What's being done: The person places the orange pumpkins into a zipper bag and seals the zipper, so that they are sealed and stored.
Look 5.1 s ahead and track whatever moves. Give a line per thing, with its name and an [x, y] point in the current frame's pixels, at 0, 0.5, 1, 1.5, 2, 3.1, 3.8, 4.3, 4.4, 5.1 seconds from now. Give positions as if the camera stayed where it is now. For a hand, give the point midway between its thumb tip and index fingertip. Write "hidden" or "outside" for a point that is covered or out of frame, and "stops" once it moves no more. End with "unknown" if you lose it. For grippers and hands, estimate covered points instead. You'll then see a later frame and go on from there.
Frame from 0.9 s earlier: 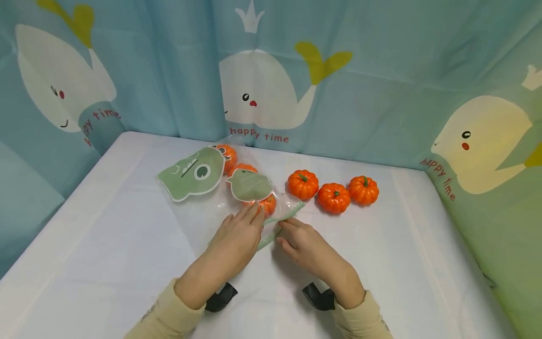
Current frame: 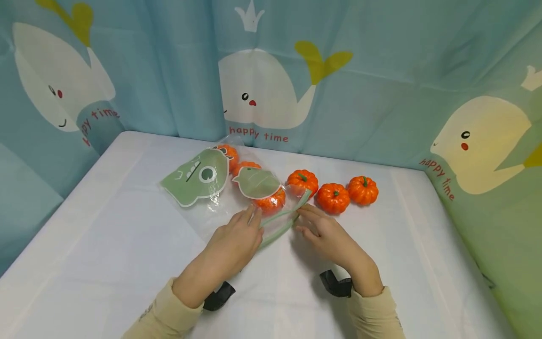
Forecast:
clear zipper bag with green dinosaur print: [233, 192] [234, 192] [234, 192] [234, 193] [236, 199] [226, 193] stops
small orange pumpkin: [333, 199] [333, 197] [334, 202] [333, 204] [330, 207] [310, 216] [290, 220] [279, 222] [277, 223] [273, 231]
left hand: [260, 222] [261, 220] [258, 222] [260, 226] [264, 238] [254, 225] [259, 216] [261, 219] [262, 216] [266, 216]
right hand: [298, 220] [329, 202] [329, 204] [329, 207] [326, 207] [305, 218] [286, 223] [273, 227] [271, 227] [269, 238]

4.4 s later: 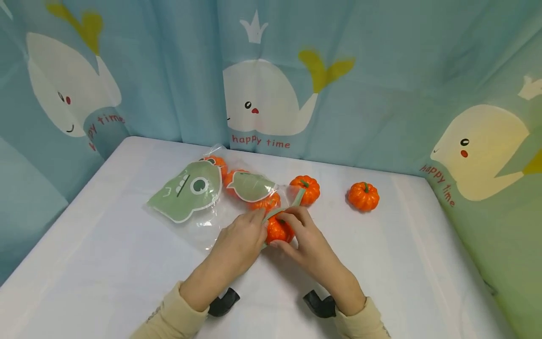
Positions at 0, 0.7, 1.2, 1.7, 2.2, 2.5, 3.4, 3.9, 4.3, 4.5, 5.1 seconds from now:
small orange pumpkin: [279, 229] [275, 236] [270, 237] [266, 236] [250, 226] [242, 222] [238, 219] [238, 219] [235, 216] [242, 220] [240, 221]
left hand: [265, 222] [269, 221] [268, 224] [266, 226] [269, 225] [270, 226] [270, 226] [268, 223] [263, 221] [251, 222] [246, 231]
right hand: [274, 232] [271, 244] [278, 245] [278, 257] [270, 254] [264, 259] [262, 255] [266, 253] [257, 261] stops

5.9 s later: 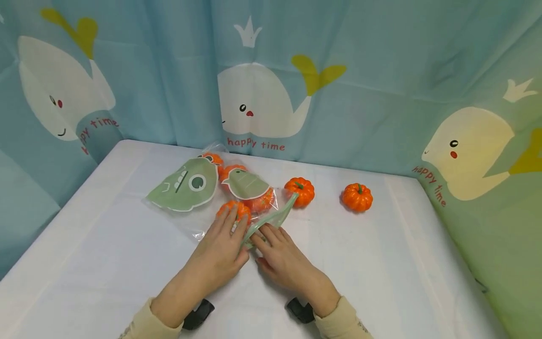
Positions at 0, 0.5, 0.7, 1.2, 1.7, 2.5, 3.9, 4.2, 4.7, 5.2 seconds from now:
small orange pumpkin: [299, 192] [299, 192] [299, 192] [298, 193] [299, 192] [303, 194] [309, 214] [302, 219] [282, 230] [268, 229]
left hand: [244, 231] [243, 229] [242, 229] [242, 230] [243, 230] [241, 229] [239, 237] [249, 227] [255, 230] [248, 226]
right hand: [253, 250] [262, 243] [273, 240] [302, 201] [299, 198] [304, 201] [310, 214] [302, 219] [279, 231] [273, 232]

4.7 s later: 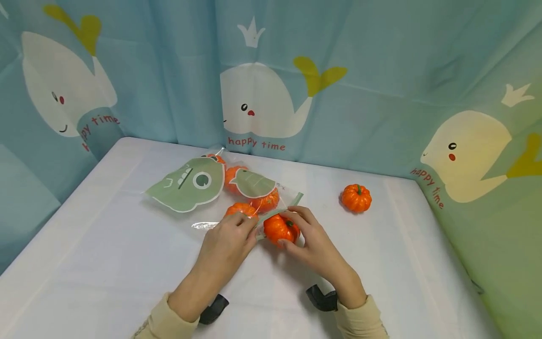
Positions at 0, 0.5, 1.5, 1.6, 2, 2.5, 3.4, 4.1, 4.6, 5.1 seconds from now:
clear zipper bag with green dinosaur print: [224, 195] [224, 193] [219, 191] [219, 191] [221, 191] [218, 192] [213, 194] [209, 197] [211, 198] [215, 198]
small orange pumpkin: [282, 229] [269, 227] [263, 230] [263, 232] [261, 231] [261, 229] [252, 215] [261, 227] [269, 225] [269, 227]
left hand: [256, 228] [249, 224] [250, 222] [251, 222] [253, 224] [252, 224] [263, 229] [255, 219] [265, 210] [269, 197]
right hand: [279, 230] [273, 231] [275, 239] [275, 242] [270, 245] [272, 235] [258, 246] [271, 232] [278, 224] [278, 226]

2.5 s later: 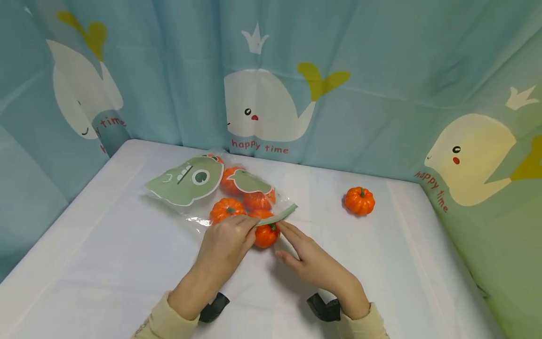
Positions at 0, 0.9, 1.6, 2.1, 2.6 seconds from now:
small orange pumpkin: [264, 231] [256, 217] [264, 229] [272, 227] [272, 229]
left hand: [256, 226] [266, 231] [258, 221] [269, 213] [272, 200]
right hand: [275, 237] [261, 248] [274, 234] [281, 226] [281, 228]

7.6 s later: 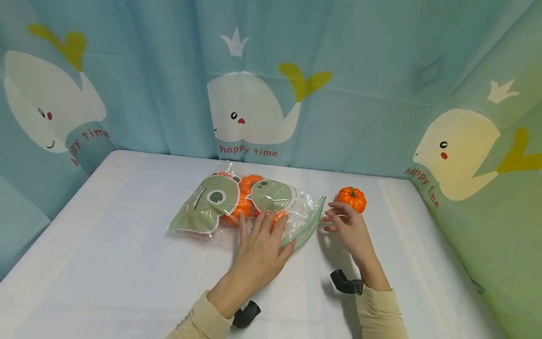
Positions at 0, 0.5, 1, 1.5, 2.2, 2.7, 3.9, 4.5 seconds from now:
small orange pumpkin: [351, 201] [349, 200] [347, 200] [346, 202] [346, 207] [341, 210] [315, 240] [307, 231]
right hand: [327, 210] [340, 203] [341, 201] [342, 200] [344, 203] [338, 210] [307, 241] [302, 227]

